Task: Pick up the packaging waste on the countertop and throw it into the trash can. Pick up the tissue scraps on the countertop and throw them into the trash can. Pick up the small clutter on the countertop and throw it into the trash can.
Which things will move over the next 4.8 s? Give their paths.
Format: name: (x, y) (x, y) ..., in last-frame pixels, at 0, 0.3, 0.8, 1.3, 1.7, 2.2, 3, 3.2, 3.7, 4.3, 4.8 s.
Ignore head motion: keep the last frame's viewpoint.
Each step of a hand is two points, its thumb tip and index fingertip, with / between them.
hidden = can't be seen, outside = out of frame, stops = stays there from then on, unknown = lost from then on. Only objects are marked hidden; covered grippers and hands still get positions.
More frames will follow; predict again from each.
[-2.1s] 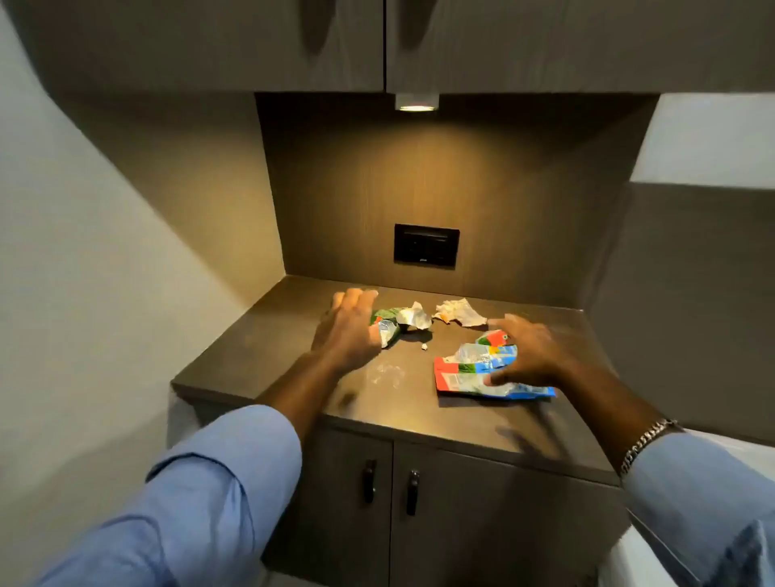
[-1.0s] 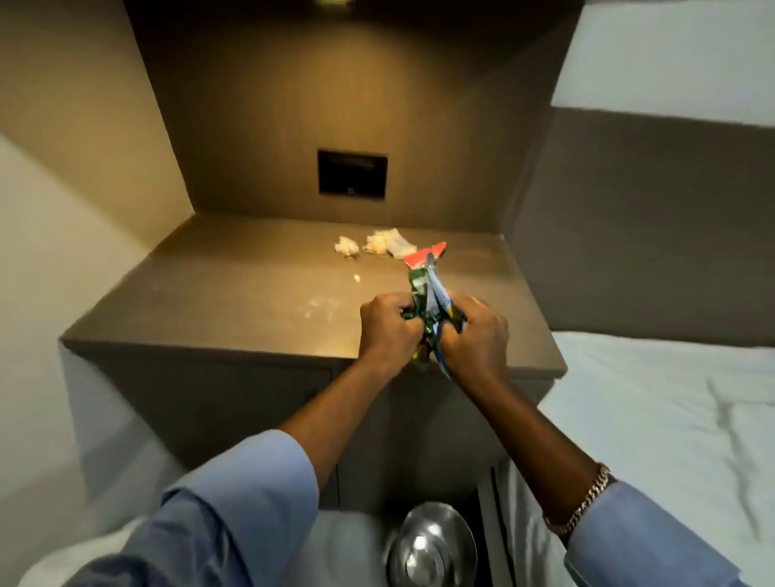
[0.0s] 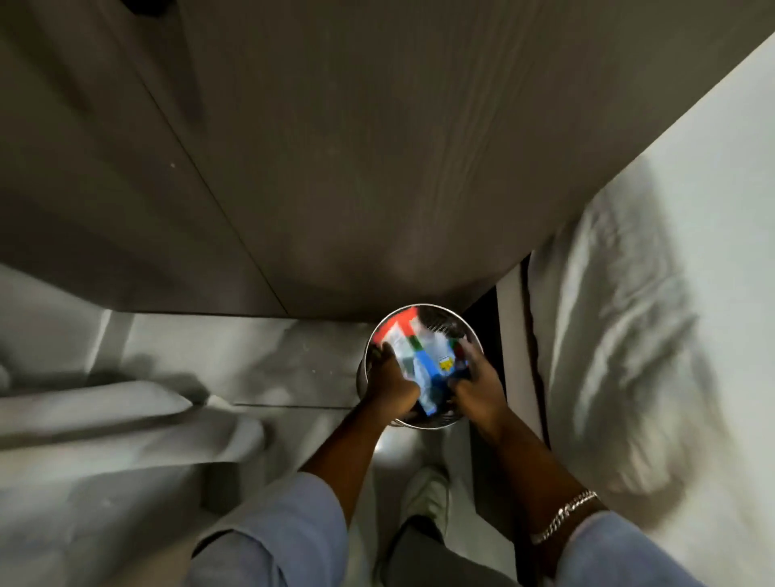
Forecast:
small crumpled tissue: outside outside outside outside outside outside outside (459, 310) hidden hidden hidden
large crumpled tissue: outside outside outside outside outside outside outside (496, 294) (433, 386) hidden hidden
left hand: (415, 381)/(388, 342) (412, 328)/(413, 289) unknown
right hand: (457, 388)/(458, 346) (509, 359)/(490, 310) unknown

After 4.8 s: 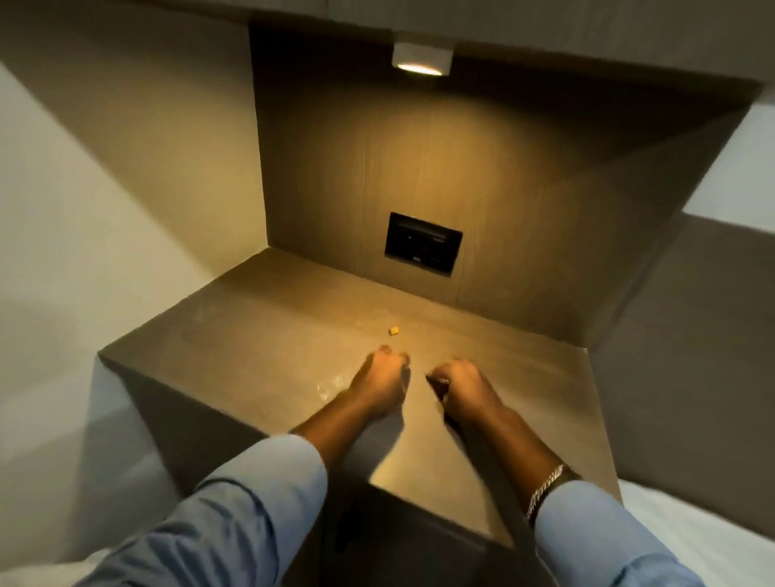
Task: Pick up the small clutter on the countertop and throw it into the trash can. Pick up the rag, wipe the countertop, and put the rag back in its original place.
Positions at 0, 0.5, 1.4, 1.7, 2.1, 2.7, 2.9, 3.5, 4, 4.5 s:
long orange cigarette butt: hidden hidden (474, 481) outside hidden hidden hidden hidden hidden hidden
left hand: (405, 373)/(406, 364) (368, 335)/(377, 331) (460, 497)/(464, 476) outside outside outside outside outside outside outside
right hand: (447, 390)/(432, 385) (385, 320)/(377, 321) (485, 492)/(480, 493) outside outside outside outside outside outside outside

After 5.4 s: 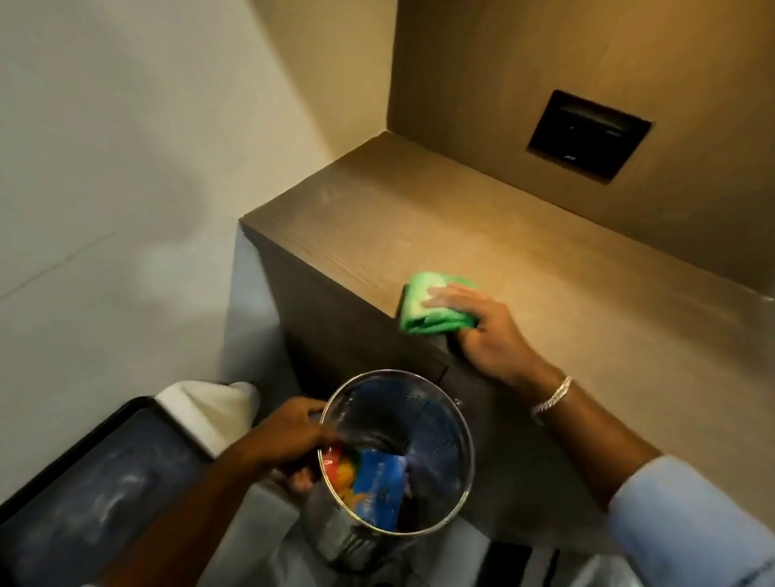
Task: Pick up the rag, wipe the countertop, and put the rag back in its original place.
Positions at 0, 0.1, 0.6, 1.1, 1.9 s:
folded green rag: (436, 304) (404, 364) (409, 529) (443, 557) outside
round metal trash can: (395, 454) (392, 460) (392, 510) (425, 551) outside
left hand: (343, 433)/(341, 435) (337, 438)/(340, 440) (351, 504)/(362, 488) (401, 561)/(397, 533) (152, 522)/(131, 494)
right hand: (462, 334)/(431, 308) (430, 402)/(396, 369) (443, 583)/(419, 532) (449, 581)/(459, 565) (187, 508)/(195, 465)

